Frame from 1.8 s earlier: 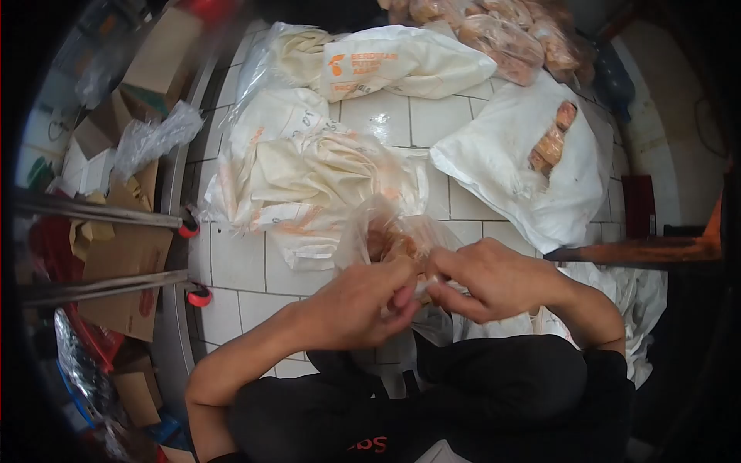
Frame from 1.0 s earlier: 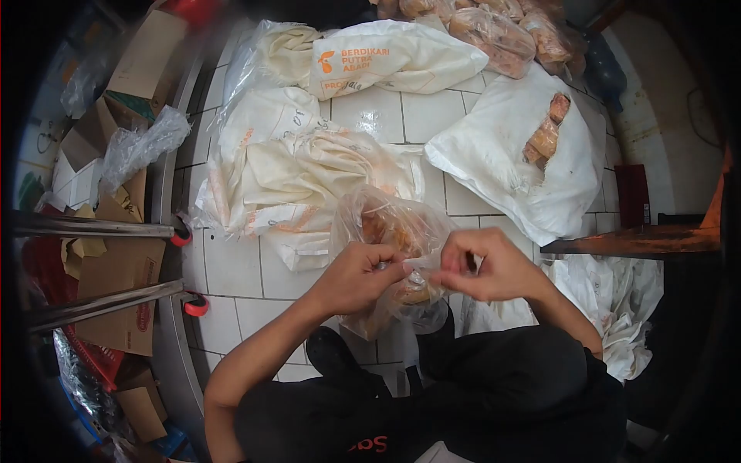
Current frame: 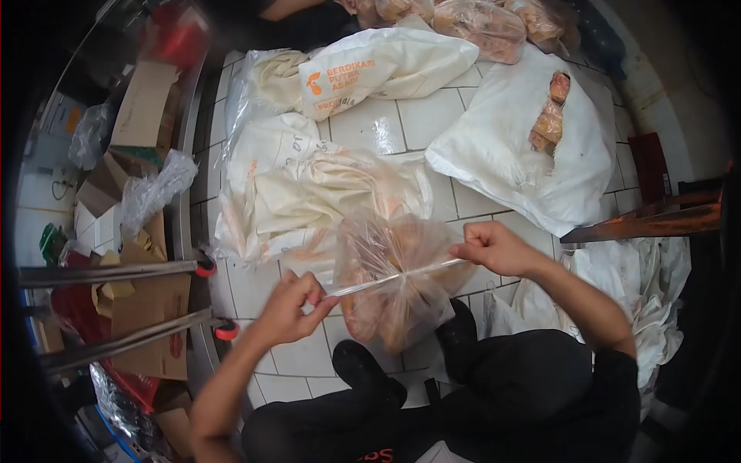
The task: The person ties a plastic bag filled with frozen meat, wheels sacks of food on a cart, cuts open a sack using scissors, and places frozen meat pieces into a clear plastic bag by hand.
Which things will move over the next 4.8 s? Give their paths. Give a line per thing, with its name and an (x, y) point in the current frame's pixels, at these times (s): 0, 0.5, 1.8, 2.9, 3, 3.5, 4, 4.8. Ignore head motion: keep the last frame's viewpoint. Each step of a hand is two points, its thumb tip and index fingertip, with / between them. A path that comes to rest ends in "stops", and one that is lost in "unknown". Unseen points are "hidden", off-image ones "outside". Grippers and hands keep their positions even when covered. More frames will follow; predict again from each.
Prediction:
left hand: (334, 303)/(314, 302) (358, 291)/(343, 295) (399, 286)/(383, 261) (392, 289)/(397, 290) (392, 287)/(396, 288) (382, 284)/(373, 282) (371, 302)/(356, 289) (479, 317)/(479, 348)
right hand: (451, 255)/(476, 256) (442, 290)/(455, 287) (393, 264)/(397, 268) (409, 290)/(404, 285) (410, 291)/(404, 287) (405, 289)/(408, 280) (424, 274)/(427, 255) (457, 297)/(419, 324)

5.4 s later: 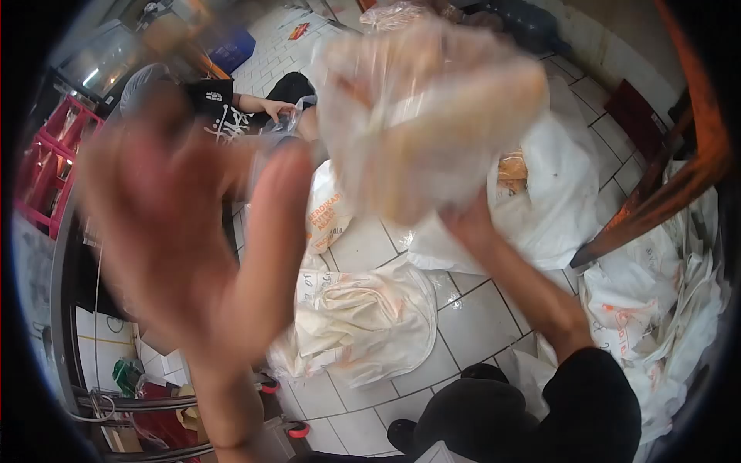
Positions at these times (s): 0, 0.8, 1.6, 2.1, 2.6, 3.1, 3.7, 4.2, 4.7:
knotted clear bag of frozen meat: (426, 116) (372, 235) stops
empty cream sack with orange print: (353, 318) (361, 315) (344, 425) (413, 355) hidden hidden hidden hidden hidden
slit white sack of frozen meat: (533, 197) (533, 197) (533, 197) (533, 197) (533, 197) (533, 197) (533, 197) (533, 197) (384, 247)
stack of clear plastic bags: (253, 253) (253, 253) (253, 253) (269, 303) (283, 299) (350, 356) (345, 354) (327, 380) (343, 370)
left hand: (278, 172)/(155, 115) (360, 325)/(348, 295) (349, 452)/(355, 440) (291, 304)/(281, 289) (285, 295)/(280, 296) (368, 365)/(357, 360) (369, 358)/(368, 358) (329, 388)/(322, 375) (351, 378)/(350, 373)
right hand: (481, 155)/(449, 142) (449, 179)/(456, 175) (382, 347)/(371, 321) (524, 367)/(528, 345) (689, 326)/(704, 327) (390, 370)/(385, 350) (412, 361)/(410, 356) (380, 357)/(374, 344) (387, 361)/(379, 351)

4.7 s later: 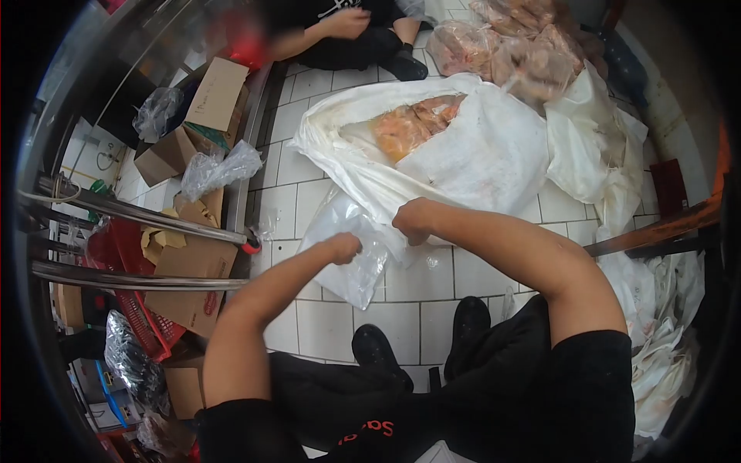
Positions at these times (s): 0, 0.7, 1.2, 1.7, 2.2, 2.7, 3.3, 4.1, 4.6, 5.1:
stack of clear plastic bags: (345, 249) (343, 247) (342, 247) (377, 237) stops
clear plastic bag: hidden hidden (353, 232) (311, 235) (243, 197) (252, 140) (384, 105) (357, 117) (344, 128) (353, 106)
left hand: (352, 259)/(353, 254) (367, 240)/(357, 234) (366, 233)/(361, 241) (291, 212)/(276, 222) (160, 140)/(168, 159) (97, 69)/(110, 67) (388, 116)/(388, 113) (350, 104)/(358, 88) (339, 95)/(346, 93) (277, 121)/(273, 119)
right hand: (415, 243)/(408, 232) (419, 237)/(416, 231) (417, 233)/(415, 228) (350, 212)/(348, 184) (294, 223)/(293, 205) (195, 77)/(241, 64) (361, 44)/(390, 49) (341, 82)/(346, 84) (342, 102)/(345, 94) (438, 62)/(446, 57)

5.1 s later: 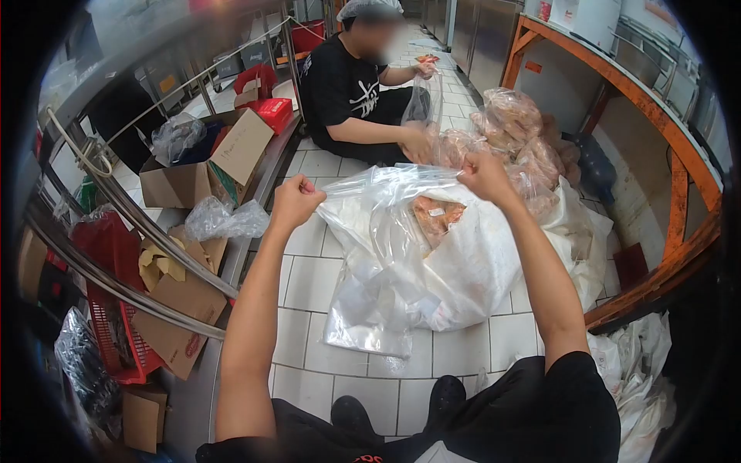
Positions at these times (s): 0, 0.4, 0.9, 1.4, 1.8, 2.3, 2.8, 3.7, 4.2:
slit white sack of frozen meat: (440, 255) (440, 255) (440, 255) (440, 255) (440, 255) (440, 255) (440, 255) (415, 242) (435, 240)
clear plastic bag: (388, 203) (385, 204) (385, 198) (388, 199) (382, 208) (372, 219) (320, 150) (311, 250) (313, 248)
left hand: (320, 197)/(317, 194) (334, 201)/(317, 202) (315, 190)/(307, 199) (315, 206)/(304, 198) (307, 221)/(290, 188) (325, 190)/(314, 190) (282, 200)/(280, 192) (302, 223)/(292, 216) (299, 228)/(292, 213)
right hand: (457, 179)/(464, 175) (453, 189)/(460, 177) (467, 188)/(462, 180) (466, 199)/(471, 197) (474, 183)/(474, 175) (431, 190)/(430, 175) (375, 187)/(369, 177) (451, 278)/(452, 273) (479, 250)/(484, 253)

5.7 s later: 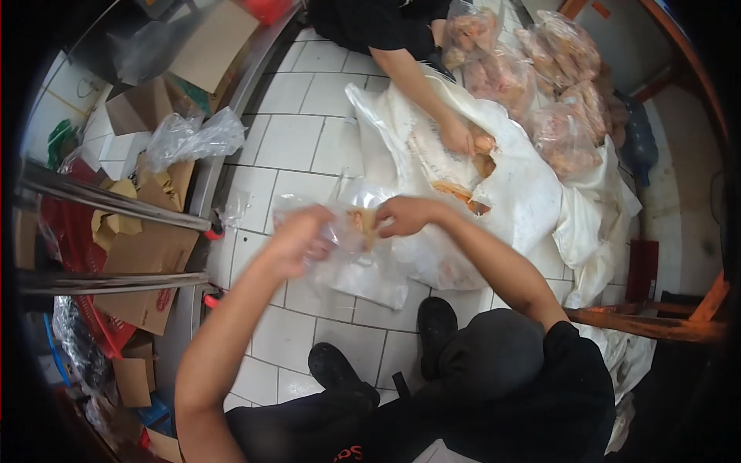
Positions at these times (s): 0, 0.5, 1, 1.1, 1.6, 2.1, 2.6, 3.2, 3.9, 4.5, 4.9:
clear plastic bag: (330, 226) (349, 229) (305, 228) (309, 230) (316, 234) (311, 229) (319, 230) (312, 218) (321, 204) (312, 212) (309, 216)
wrapped frozen meat piece: (359, 227) (358, 231) (334, 236) (331, 238) (337, 241) (335, 231) (338, 234) (340, 233) (346, 223) (333, 227) (331, 232)
wrapped frozen meat piece: hidden (466, 192) (482, 171) (487, 170) (454, 186) (455, 190) (459, 199) (341, 219) (347, 207) (325, 203) (324, 203)
left hand: (331, 214)/(333, 219) (357, 229)/(346, 204) (284, 195)/(267, 170) (283, 186)/(266, 164) (299, 198)/(289, 170) (277, 196)/(255, 195) (302, 173)/(306, 190) (312, 177)/(315, 192) (339, 177)/(334, 194) (307, 188)/(295, 195) (314, 170)/(303, 176)
right hand: (383, 235)/(379, 228) (454, 199)/(465, 191) (467, 205)/(470, 201) (493, 163)/(496, 164) (450, 208)/(463, 175) (441, 185)/(450, 193) (483, 193)/(495, 208) (370, 211)/(368, 219) (476, 217)/(472, 199) (499, 228)/(493, 223) (504, 232)/(508, 208)

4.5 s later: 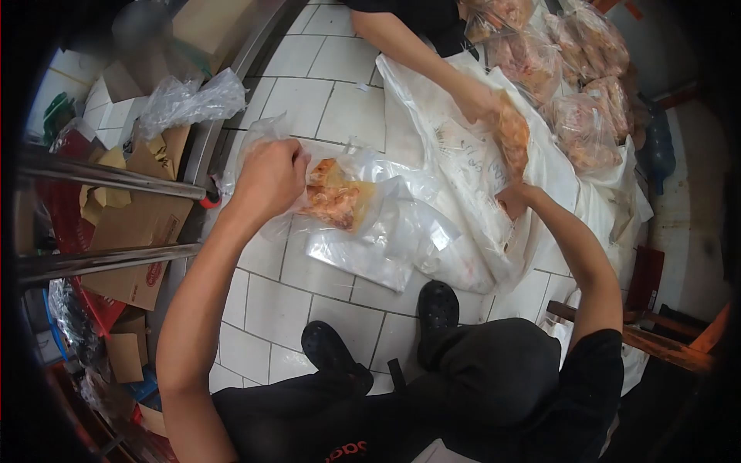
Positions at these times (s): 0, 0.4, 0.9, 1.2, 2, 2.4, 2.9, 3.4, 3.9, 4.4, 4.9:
slit white sack of frozen meat: (480, 174) (487, 158) (493, 145) (493, 145) (493, 145) (493, 145) (493, 145) (493, 145) (493, 145) (482, 167) (485, 175)
clear plastic bag: (313, 185) (309, 190) (321, 187) (318, 182) (335, 183) (335, 178) (350, 169) (335, 176) (312, 172) (342, 154) (345, 156)
wrapped frozen meat piece: (336, 204) (333, 209) (336, 206) (336, 204) (366, 199) (365, 199) (382, 192) (371, 205) (356, 209) (376, 194) (376, 194)
wrapped frozen meat piece: (328, 176) (327, 175) (325, 174) (325, 173) (353, 174) (363, 170) (363, 156) (351, 163) (337, 177) (371, 152) (370, 153)
wrapped frozen meat piece: (507, 206) (522, 199) (530, 157) (526, 139) (317, 206) (331, 208) (337, 186) (326, 191) (313, 207) (340, 191) (341, 192)
wrapped frozen meat piece: hidden hidden hidden hidden (516, 131) (519, 144) (512, 154) (444, 173) (295, 137) (366, 98) (371, 99)
left hand: (308, 157)/(294, 165) (316, 137)/(304, 143) (288, 159)/(289, 128) (273, 145)/(262, 132) (313, 156)/(310, 174) (349, 162)/(340, 175) (340, 134)/(328, 148) (325, 134)/(306, 141) (324, 156)/(320, 172) (363, 147)/(356, 151) (356, 155)/(349, 155)
right hand: (512, 216)/(507, 210) (521, 223)/(528, 197) (552, 180)/(566, 155) (587, 166)/(608, 162) (420, 140)/(418, 141) (522, 160)/(531, 153) (515, 177)/(527, 163) (487, 220)/(476, 147) (333, 157)/(347, 144) (493, 251)/(496, 247) (530, 184)/(538, 180)

